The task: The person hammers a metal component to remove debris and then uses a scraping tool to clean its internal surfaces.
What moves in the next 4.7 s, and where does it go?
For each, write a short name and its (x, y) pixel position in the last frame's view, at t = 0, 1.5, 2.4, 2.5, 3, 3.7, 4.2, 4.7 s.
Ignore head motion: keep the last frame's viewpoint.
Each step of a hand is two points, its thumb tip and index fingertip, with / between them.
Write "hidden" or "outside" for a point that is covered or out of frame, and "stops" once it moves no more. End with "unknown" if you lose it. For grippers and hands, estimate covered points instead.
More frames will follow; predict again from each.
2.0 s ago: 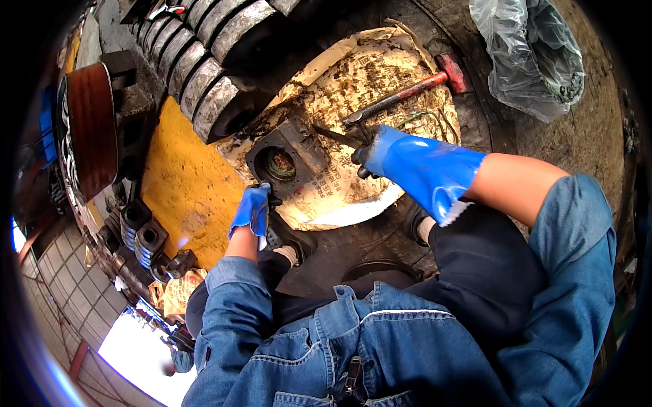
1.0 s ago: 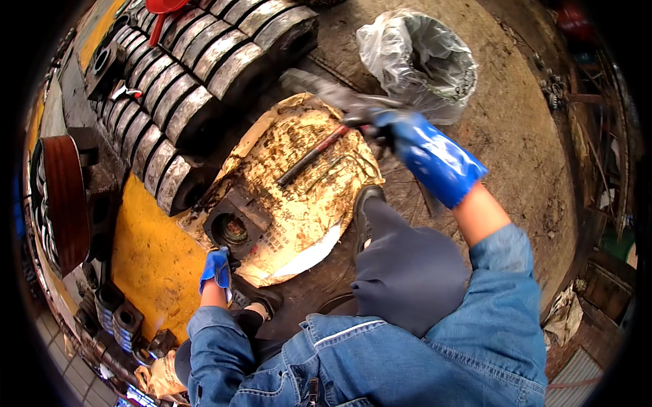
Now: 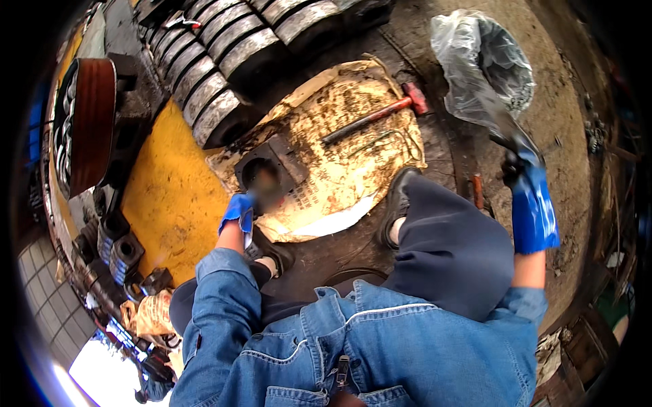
metal scraper and long bolt: (509, 134) (322, 136) (314, 140) (324, 130) (324, 142) (317, 142) (322, 138) (314, 131)
left hand: (250, 195)/(256, 201) (248, 200)/(247, 209) (248, 201)/(251, 209) (248, 202)/(248, 210) (247, 202)/(254, 209) (250, 198)/(255, 206) (246, 204)/(250, 214) (250, 199)/(253, 209)
right hand: (509, 142)/(502, 132) (335, 139)/(328, 136) (332, 141)/(326, 137) (336, 135)/(330, 130) (333, 147)/(331, 142) (329, 145)/(329, 142) (324, 133)/(331, 134) (319, 130)/(323, 135)

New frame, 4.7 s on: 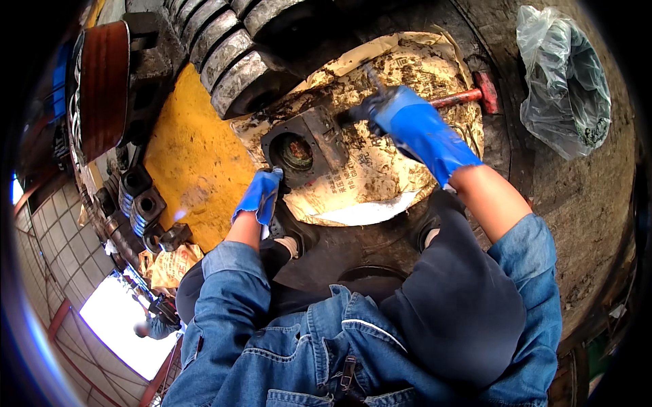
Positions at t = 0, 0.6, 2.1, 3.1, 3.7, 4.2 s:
metal scraper and long bolt: (365, 110) (412, 87) (369, 127) (567, 209) (438, 136) (347, 211)
left hand: (280, 171)/(282, 180) (280, 171)/(281, 180) (276, 170)/(280, 178) (283, 157)/(280, 162) (137, 198)/(149, 183) (172, 230)/(171, 214)
right hand: (371, 111)/(375, 117) (411, 88)/(407, 92) (374, 136)/(371, 133) (578, 212)/(569, 204) (431, 184)/(431, 163) (357, 227)/(363, 215)

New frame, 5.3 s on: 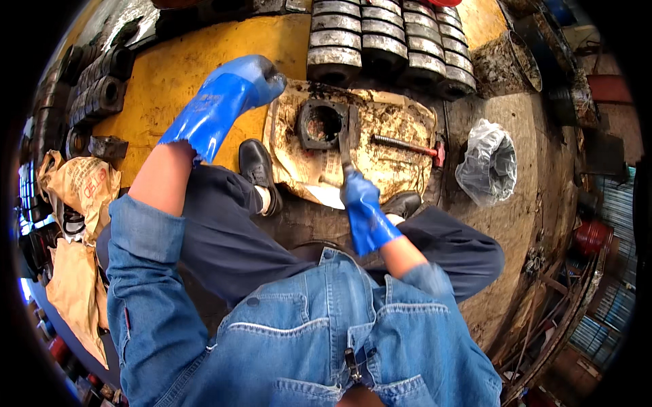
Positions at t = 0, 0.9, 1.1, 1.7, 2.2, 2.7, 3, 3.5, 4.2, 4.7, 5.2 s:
metal scraper and long bolt: (346, 164) (343, 161) (351, 143) (343, 152) (366, 158) (384, 124) (338, 103) (352, 105) (360, 122) (505, 158) (484, 169)
left hand: (281, 81)/(269, 83) (279, 82)/(270, 78) (289, 78)/(279, 74) (274, 86)/(263, 83) (280, 81)/(267, 80) (292, 77)/(286, 75) (279, 84)/(271, 85) (289, 86)/(285, 81) (290, 97)/(288, 91) (288, 81)/(279, 75) (277, 92)/(273, 91)
right hand: (346, 183)/(348, 172) (345, 177)/(348, 166) (352, 166)/(355, 149) (341, 172)/(347, 151) (371, 180)/(371, 163) (375, 123)/(374, 122) (336, 109)/(340, 103) (351, 104)/(362, 100) (372, 106)/(369, 110) (515, 143)/(504, 145) (477, 163)/(475, 167)

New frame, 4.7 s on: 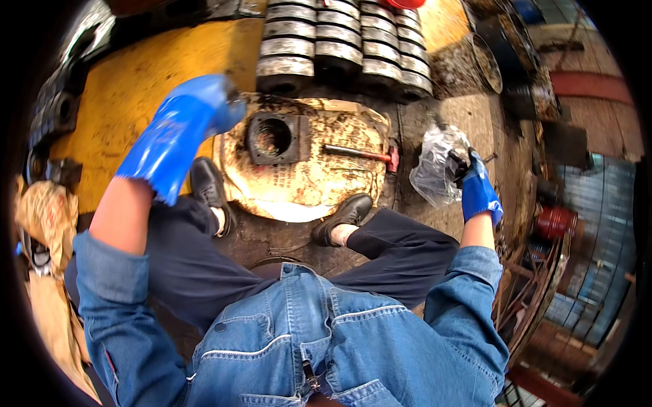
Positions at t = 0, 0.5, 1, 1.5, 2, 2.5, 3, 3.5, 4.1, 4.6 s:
metal scraper and long bolt: (461, 165) (439, 174) (395, 148) (299, 137) (273, 118) (258, 142) (285, 136) (258, 157) (293, 128) (288, 137)
left hand: (235, 104)/(226, 96) (223, 115)/(220, 113) (236, 102)/(225, 98) (220, 102)/(214, 102) (222, 107)/(217, 104) (230, 109)/(221, 105) (230, 105)/(221, 102) (227, 112)/(219, 109) (232, 108)/(225, 105) (237, 106)/(233, 104)
right hand: (472, 150)/(460, 152) (432, 168)/(429, 172) (396, 151)/(391, 156) (310, 136)/(308, 135) (273, 125)/(279, 121) (278, 149)/(275, 145) (298, 144)/(289, 133) (274, 159)/(270, 153) (294, 140)/(296, 134) (285, 139)/(286, 134)

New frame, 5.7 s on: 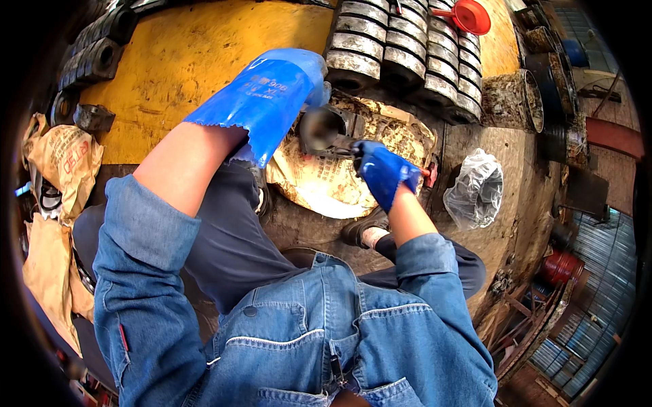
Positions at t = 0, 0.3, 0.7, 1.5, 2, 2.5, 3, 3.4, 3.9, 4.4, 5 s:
metal scraper and long bolt: (346, 152) (455, 161) (492, 216) (370, 147) (333, 132) (341, 129) (347, 129) (338, 150) (336, 151) (380, 168) (474, 208)
left hand: (319, 87)/(313, 82) (330, 90)/(320, 78) (312, 93)/(300, 84) (316, 90)/(308, 81) (306, 90)/(297, 89) (310, 92)/(303, 86) (317, 88)/(312, 81) (311, 93)/(308, 83) (317, 92)/(307, 82) (321, 89)/(307, 80) (326, 98)/(313, 88)
right hand: (354, 150)/(354, 158) (470, 163)/(466, 170) (495, 205)/(487, 207) (383, 160)/(381, 149) (340, 135)/(344, 135) (351, 127)/(352, 127) (356, 141)/(357, 138) (349, 148)/(348, 146) (340, 153)/(338, 157) (386, 164)/(391, 171) (467, 212)/(466, 215)

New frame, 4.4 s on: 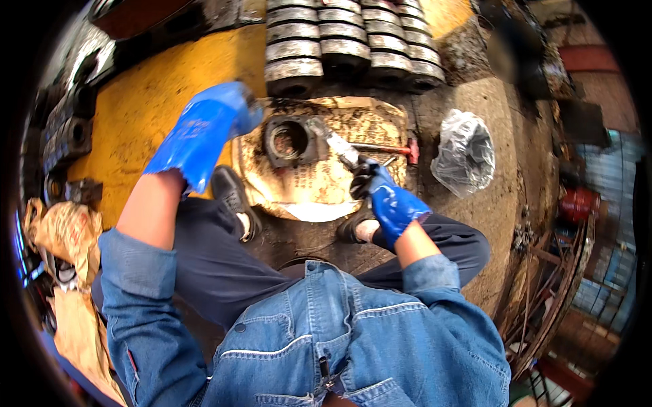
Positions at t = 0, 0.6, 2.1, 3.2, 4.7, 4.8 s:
metal scraper and long bolt: (354, 162) (469, 173) (284, 134) (310, 158) (330, 123) (325, 123)
left hand: (255, 108)/(244, 104) (264, 115)/(253, 109) (243, 113)/(235, 110) (248, 107)/(244, 107) (262, 108)/(261, 103) (259, 110)/(258, 112)
right hand: (359, 156)/(365, 161) (463, 180)/(463, 182) (297, 146)/(297, 141) (309, 156)/(314, 155) (329, 124)/(334, 126) (331, 126)/(334, 122)

